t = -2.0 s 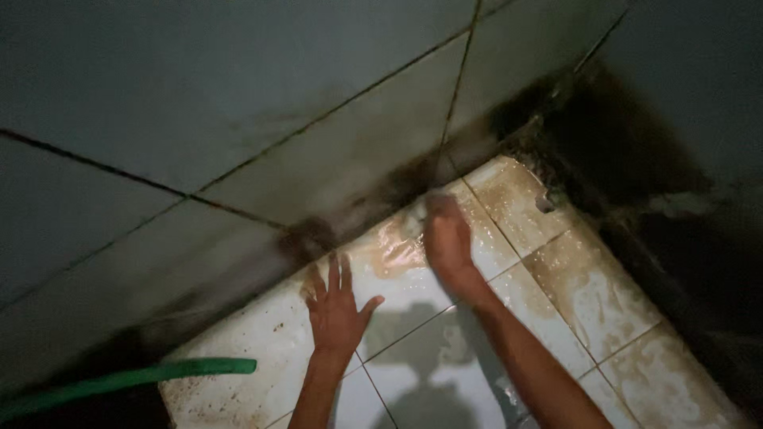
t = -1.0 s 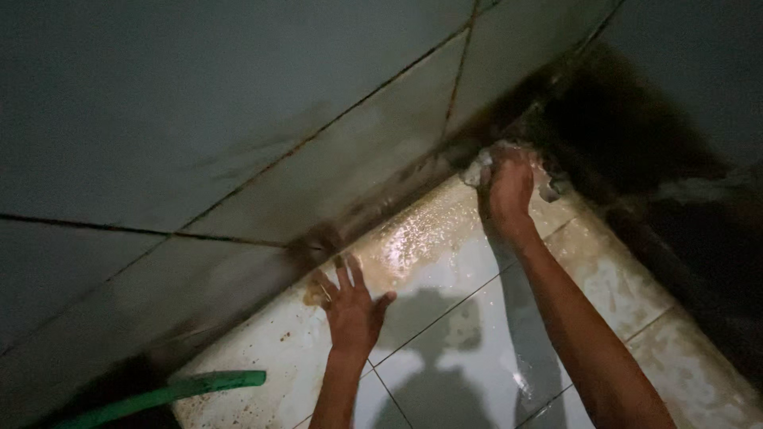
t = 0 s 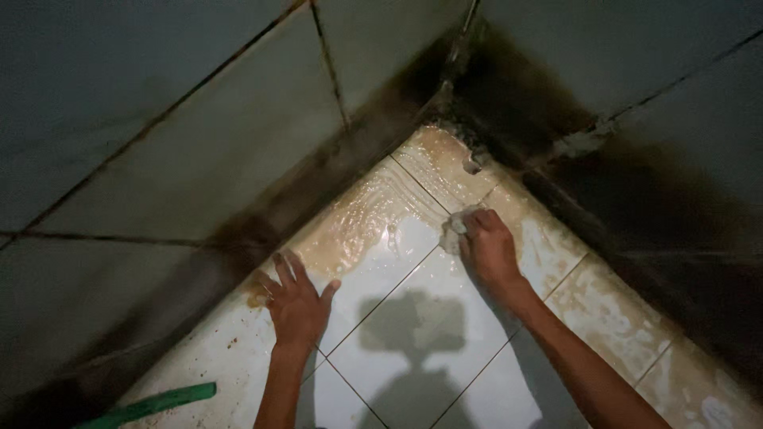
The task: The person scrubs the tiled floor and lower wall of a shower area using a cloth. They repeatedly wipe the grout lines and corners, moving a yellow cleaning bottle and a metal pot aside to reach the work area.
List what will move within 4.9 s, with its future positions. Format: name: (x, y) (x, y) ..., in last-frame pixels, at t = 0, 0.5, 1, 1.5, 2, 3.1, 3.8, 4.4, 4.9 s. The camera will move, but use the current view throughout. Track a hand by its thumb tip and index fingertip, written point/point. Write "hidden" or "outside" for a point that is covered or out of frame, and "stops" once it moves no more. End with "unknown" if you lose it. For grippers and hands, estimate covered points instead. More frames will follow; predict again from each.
grey-green scrubbing cloth: (458, 230) (422, 191) (445, 210) (423, 186) (390, 171) (470, 216) (497, 191) (392, 170) (455, 177)
left hand: (336, 283)/(286, 254) (342, 282)/(293, 250) (351, 280)/(303, 250) (357, 271)/(355, 234) (382, 258)/(363, 221) (394, 258)/(370, 219) (395, 255)/(371, 216) stops
right hand: (465, 240)/(464, 224) (431, 195)/(429, 178) (456, 213)/(453, 198) (433, 187)/(433, 181) (404, 170)/(400, 159) (481, 223)/(482, 207) (506, 203)/(508, 187) (407, 166)/(397, 148) (463, 191)/(458, 170)

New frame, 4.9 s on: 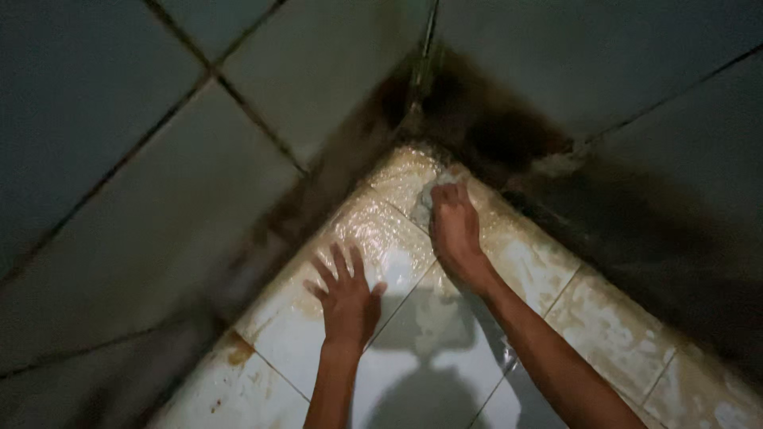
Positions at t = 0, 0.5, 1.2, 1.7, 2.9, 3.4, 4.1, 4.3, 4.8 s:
grey-green scrubbing cloth: (430, 199) (415, 165) (428, 198) (455, 194) (429, 175) (456, 194) (442, 187) (452, 197) (410, 171)
right hand: (440, 212)/(433, 192) (431, 178)/(420, 159) (433, 212)/(442, 180) (460, 202)/(453, 184) (453, 180)/(434, 161) (479, 207)/(459, 179) (465, 206)/(445, 181) (460, 197)/(463, 185) (406, 167)/(395, 143)

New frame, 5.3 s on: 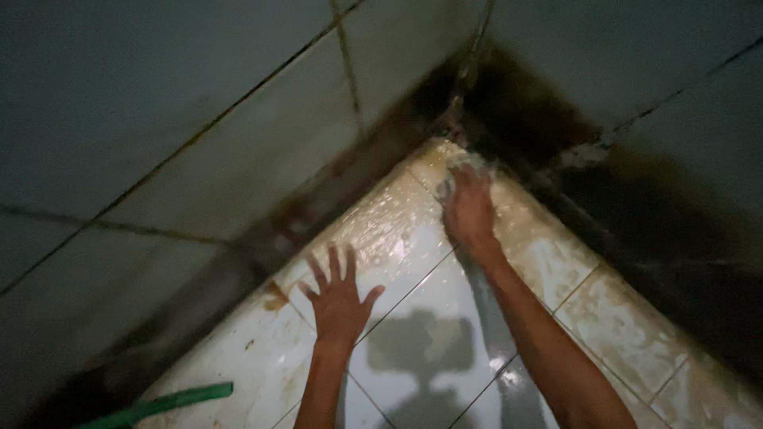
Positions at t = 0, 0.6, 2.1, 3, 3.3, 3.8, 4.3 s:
grey-green scrubbing cloth: (459, 178) (387, 199) (446, 242) (413, 295) (464, 263) (515, 298) (550, 321)
left hand: (382, 287)/(347, 248) (334, 324)/(289, 280) (345, 323)/(302, 281) (359, 320)/(313, 279) (360, 316)/(366, 273) (423, 309)/(422, 269) (437, 315)/(431, 276)
right hand: (448, 186)/(452, 167) (399, 205)/(395, 174) (454, 247)/(459, 241) (424, 299)/(419, 278) (481, 263)/(480, 258) (525, 297)/(526, 291) (564, 324)/(567, 317)

